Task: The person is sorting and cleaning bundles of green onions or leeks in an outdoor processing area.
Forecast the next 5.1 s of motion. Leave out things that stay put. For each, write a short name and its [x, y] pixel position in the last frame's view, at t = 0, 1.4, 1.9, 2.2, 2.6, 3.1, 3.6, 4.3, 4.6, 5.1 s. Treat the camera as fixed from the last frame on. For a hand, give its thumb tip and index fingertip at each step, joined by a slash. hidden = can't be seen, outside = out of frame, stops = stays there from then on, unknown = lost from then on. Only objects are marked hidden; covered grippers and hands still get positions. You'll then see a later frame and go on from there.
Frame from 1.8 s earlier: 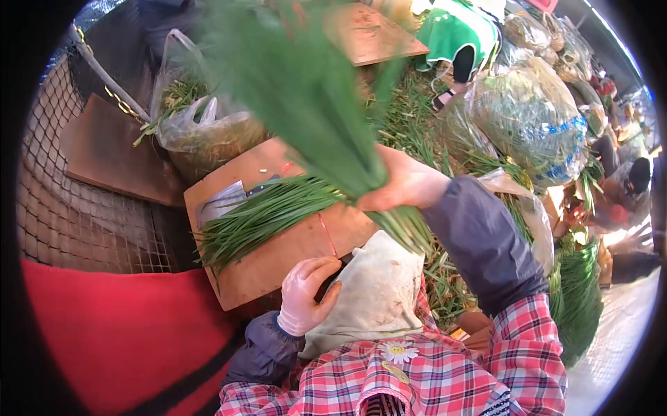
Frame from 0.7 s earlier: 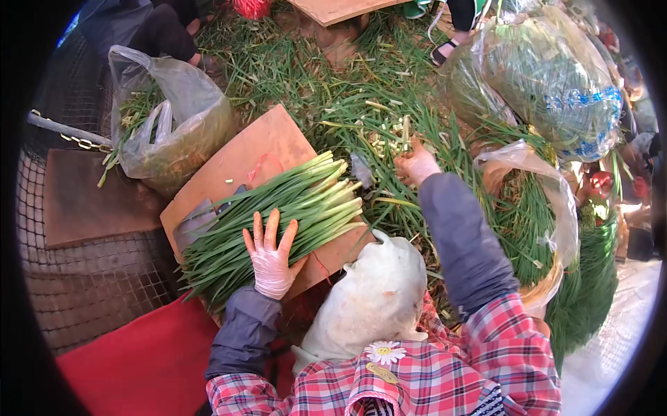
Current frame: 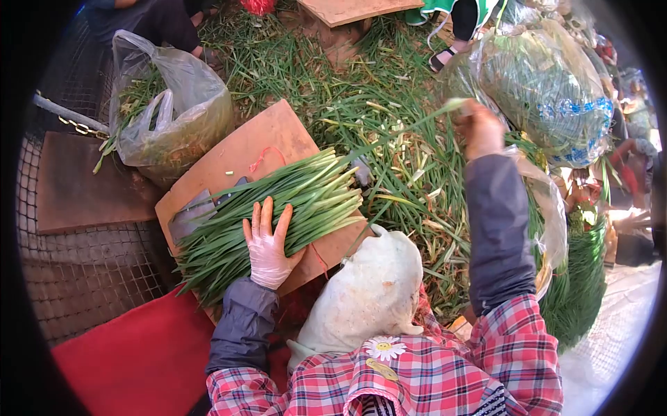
bunch of green chives: hidden hidden [511, 224] [509, 218] [504, 226] [507, 220] [531, 235] [566, 256] [536, 255] [505, 248]
left hand: [299, 249]/[286, 206] [509, 227]/[506, 217] [496, 207]/[487, 199] [496, 209]/[490, 203] [481, 208]/[478, 207] [505, 222]/[500, 212] [510, 220]/[517, 203] [562, 246]/[564, 204] [536, 252]/[534, 242] [505, 226]/[502, 219]
right hand: [470, 103]/[465, 106] [516, 201]/[537, 187] [504, 238]/[511, 216] [508, 192]/[525, 177] [490, 218]/[506, 193] [489, 229]/[507, 202] [533, 229]/[534, 214] [597, 235]/[594, 227] [575, 226]/[571, 214] [498, 313]/[547, 272]

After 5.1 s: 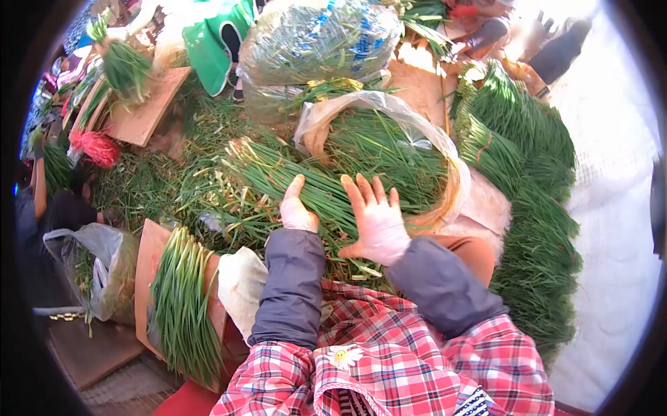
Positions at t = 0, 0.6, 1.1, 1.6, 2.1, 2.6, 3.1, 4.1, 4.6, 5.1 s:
bunch of green chives: [313, 192] [274, 224] [256, 214] [288, 263] [273, 275] [223, 308] [224, 295] [255, 329] [258, 325] [259, 321]
left hand: [299, 176]/[302, 171] [259, 247]/[274, 239] [249, 262]/[281, 245] [297, 278]/[311, 268] [280, 344]/[285, 332] [226, 376]/[227, 362] [224, 353]/[217, 332] [254, 376]/[237, 347] [256, 371]/[241, 345] [261, 378]/[256, 364]
right hand: [348, 250]/[355, 175] [279, 193]/[273, 167] [302, 234]/[287, 198] [343, 254]/[324, 281] [312, 167]/[279, 162] [304, 88]/[298, 86] [246, 250]/[239, 228] [310, 209]/[312, 204] [298, 283]/[294, 266] [311, 209]/[309, 205]

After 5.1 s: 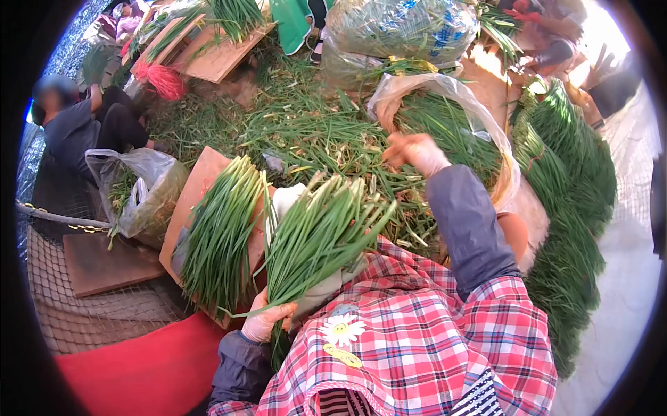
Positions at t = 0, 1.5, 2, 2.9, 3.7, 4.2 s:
bunch of green chives: [313, 241] [306, 236] [299, 218] [339, 180] [348, 208] [304, 234]
left hand: [293, 305]/[291, 291] [287, 307]/[297, 298] [298, 286]/[301, 289] [307, 209]/[326, 166] [358, 268]/[363, 241] [304, 298]/[303, 279]
right hand: [387, 151]/[383, 151] [397, 126]/[394, 128] [347, 200]/[344, 198] [395, 175]/[340, 162] [387, 166]/[350, 156] [382, 153]/[387, 144]

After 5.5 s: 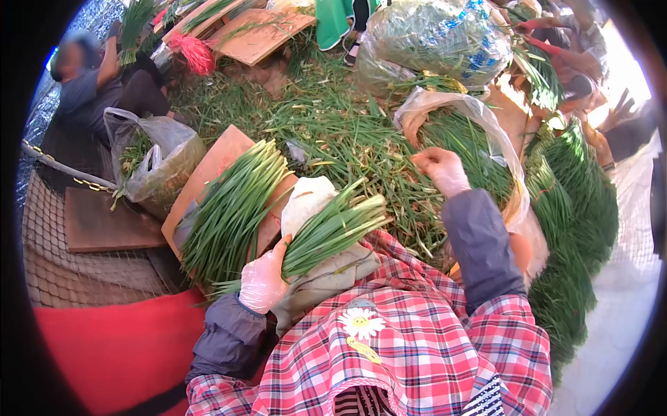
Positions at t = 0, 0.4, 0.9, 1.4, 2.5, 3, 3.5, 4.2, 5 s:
bunch of green chives: [321, 237] [324, 230] [318, 235] [323, 235] [338, 240] [329, 242] [335, 245] [333, 241] [324, 225]
left hand: [291, 272]/[288, 232] [303, 273]/[289, 227] [311, 284]/[312, 243] [304, 281]/[303, 237] [319, 300]/[331, 283] [310, 306]/[320, 295] [313, 303]/[323, 292] [316, 298]/[325, 291] [308, 286]/[317, 289]
right hand: [407, 163]/[408, 165] [358, 222]/[363, 193] [356, 227]/[353, 213] [430, 204]/[433, 193] [428, 178]/[421, 167] [427, 182]/[426, 178] [370, 210]/[361, 195] [413, 155]/[410, 156] [414, 201]/[413, 194]

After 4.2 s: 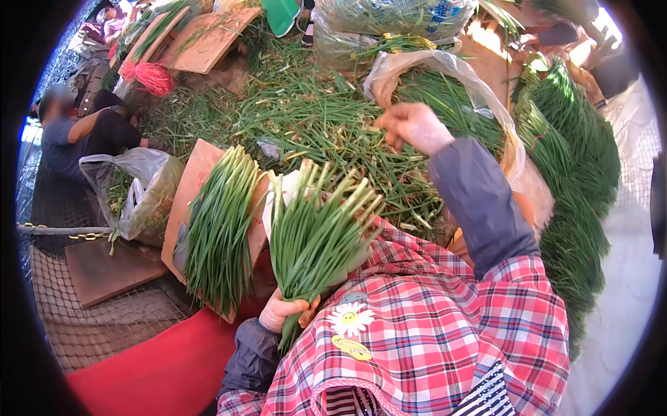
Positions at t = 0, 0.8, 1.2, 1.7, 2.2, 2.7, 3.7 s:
bunch of green chives: [313, 241] [298, 228] [308, 235] [296, 226] [304, 227] [262, 229] [400, 179]
left hand: [306, 304]/[316, 293] [294, 295]/[307, 293] [305, 304]/[316, 290] [287, 295]/[299, 297] [296, 293]/[307, 296] [272, 302]/[284, 296] [306, 271]/[319, 221]
right hand: [381, 130]/[378, 131] [393, 178]/[393, 170] [376, 166]/[373, 162] [374, 178]/[363, 167] [346, 183]/[341, 177] [419, 191]/[416, 173] [414, 129]/[373, 109]

